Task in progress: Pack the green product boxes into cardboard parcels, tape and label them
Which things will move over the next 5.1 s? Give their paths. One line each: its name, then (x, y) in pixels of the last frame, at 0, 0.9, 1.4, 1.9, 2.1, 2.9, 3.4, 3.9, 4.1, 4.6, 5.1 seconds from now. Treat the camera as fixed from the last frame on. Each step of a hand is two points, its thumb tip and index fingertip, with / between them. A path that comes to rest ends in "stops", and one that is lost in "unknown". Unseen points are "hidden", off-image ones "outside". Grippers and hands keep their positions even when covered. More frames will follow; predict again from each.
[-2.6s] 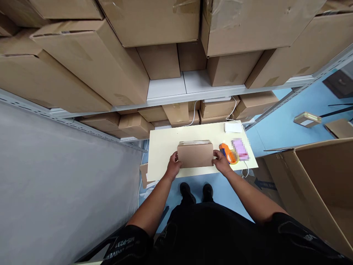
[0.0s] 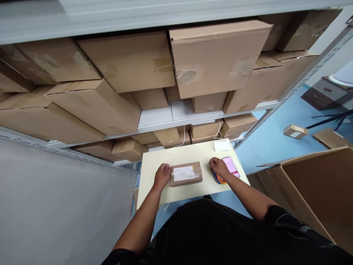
white adhesive label: hidden hidden hidden hidden hidden hidden hidden (220, 144) (219, 144) (216, 145) (207, 143)
left hand: (169, 168)/(169, 167) (164, 175)/(162, 175) (168, 171)/(166, 170) (169, 172)/(167, 171) (169, 171)/(167, 170) (175, 162)/(174, 160) (208, 147)/(207, 150) (215, 139)/(215, 140) (215, 138)/(215, 139) (212, 141)/(211, 142) (202, 141)/(201, 143)
right hand: (210, 162)/(210, 164) (224, 149)/(223, 147) (225, 147)/(224, 147) (221, 148)/(222, 150) (221, 148)/(221, 149) (224, 141)/(223, 142) (224, 148)/(221, 146) (228, 145)/(226, 141) (228, 144)/(225, 141) (225, 141)/(224, 142) (226, 141)/(225, 141)

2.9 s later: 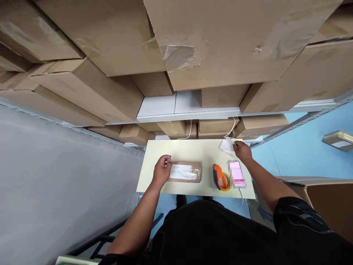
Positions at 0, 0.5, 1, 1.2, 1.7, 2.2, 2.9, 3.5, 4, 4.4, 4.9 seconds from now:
white adhesive label: hidden hidden (229, 147) (227, 146) (224, 147) (213, 142) (205, 152) (169, 175) (165, 182) (174, 182) (175, 183)
left hand: (171, 161)/(171, 158) (211, 151)/(210, 152) (224, 140)/(224, 141) (224, 139)/(223, 140) (219, 141)/(218, 143) (208, 140)/(207, 142) (197, 148)/(195, 151) (156, 169)/(158, 172) (160, 178)/(161, 176) (173, 182)/(174, 183) (176, 184)/(178, 185)
right hand: (234, 144)/(233, 144) (233, 152)/(230, 149) (238, 150)/(236, 145) (239, 147)/(235, 144) (235, 144)/(234, 144) (237, 143)/(235, 144) (219, 153)/(217, 155) (178, 179)/(181, 181) (172, 183)/(174, 184) (173, 186)/(174, 185) (177, 183)/(179, 185)

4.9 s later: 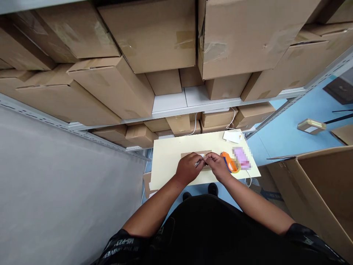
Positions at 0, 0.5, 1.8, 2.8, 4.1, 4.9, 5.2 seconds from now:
left hand: (202, 160)/(203, 162) (202, 162)/(203, 163) (193, 150)/(193, 154) (195, 156)/(194, 159) (195, 156)/(194, 159) (195, 157)/(196, 158) (195, 155)/(196, 157)
right hand: (204, 158)/(205, 161) (203, 158)/(204, 160) (204, 155)/(204, 154) (196, 155)/(193, 153) (197, 157)/(198, 156) (199, 160)/(196, 159) (199, 160)/(196, 158)

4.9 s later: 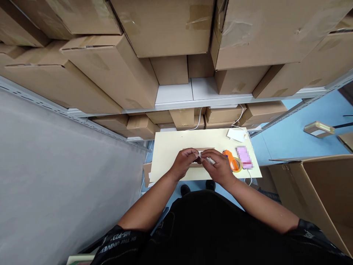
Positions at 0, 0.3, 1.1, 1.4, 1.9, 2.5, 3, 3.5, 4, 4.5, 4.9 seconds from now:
white adhesive label: (205, 158) (204, 158) (205, 161) (205, 161) (205, 160) (205, 159) (200, 156) (198, 156) stops

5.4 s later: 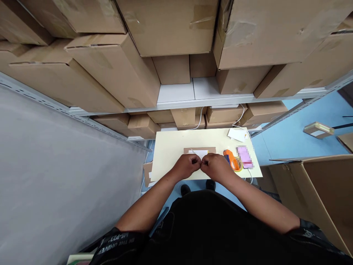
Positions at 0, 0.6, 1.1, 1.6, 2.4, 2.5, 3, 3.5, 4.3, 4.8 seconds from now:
white adhesive label: (201, 163) (201, 168) (201, 168) (201, 170) (199, 159) (197, 159) (198, 152) (201, 151) (207, 145) (199, 154)
left hand: (199, 164)/(199, 166) (200, 166)/(200, 167) (199, 166)/(200, 168) (198, 169)/(200, 169) (194, 155)/(191, 155) (191, 154)/(187, 153) (183, 150)/(180, 151) (197, 154)/(195, 150) (196, 155)/(196, 157) (197, 158)/(196, 162)
right hand: (204, 164)/(202, 167) (203, 164)/(204, 168) (205, 167)/(204, 170) (204, 168)/(204, 171) (205, 157)/(207, 155) (206, 155)/(207, 151) (207, 151)/(206, 152) (205, 154)/(199, 150) (204, 162)/(197, 155) (202, 163)/(199, 154)

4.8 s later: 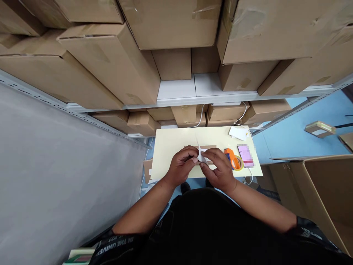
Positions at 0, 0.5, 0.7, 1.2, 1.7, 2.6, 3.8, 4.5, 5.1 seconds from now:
white adhesive label: (200, 154) (203, 165) (206, 153) (198, 153) (196, 153) (193, 150) (202, 151) (201, 155) (206, 158)
left hand: (198, 158)/(197, 161) (200, 158)/(200, 157) (198, 155)/(197, 158) (198, 155)/(196, 158) (198, 155)/(197, 159) (198, 155)/(198, 159) (184, 155)/(183, 156) (185, 152)/(184, 143) (198, 158)/(195, 158)
right hand: (203, 163)/(200, 153) (206, 156)/(200, 158) (208, 151)/(208, 140) (201, 161)/(197, 155) (199, 157)/(197, 156) (200, 156)/(200, 159) (217, 143)/(208, 149) (211, 152)/(210, 155) (210, 150)/(210, 153)

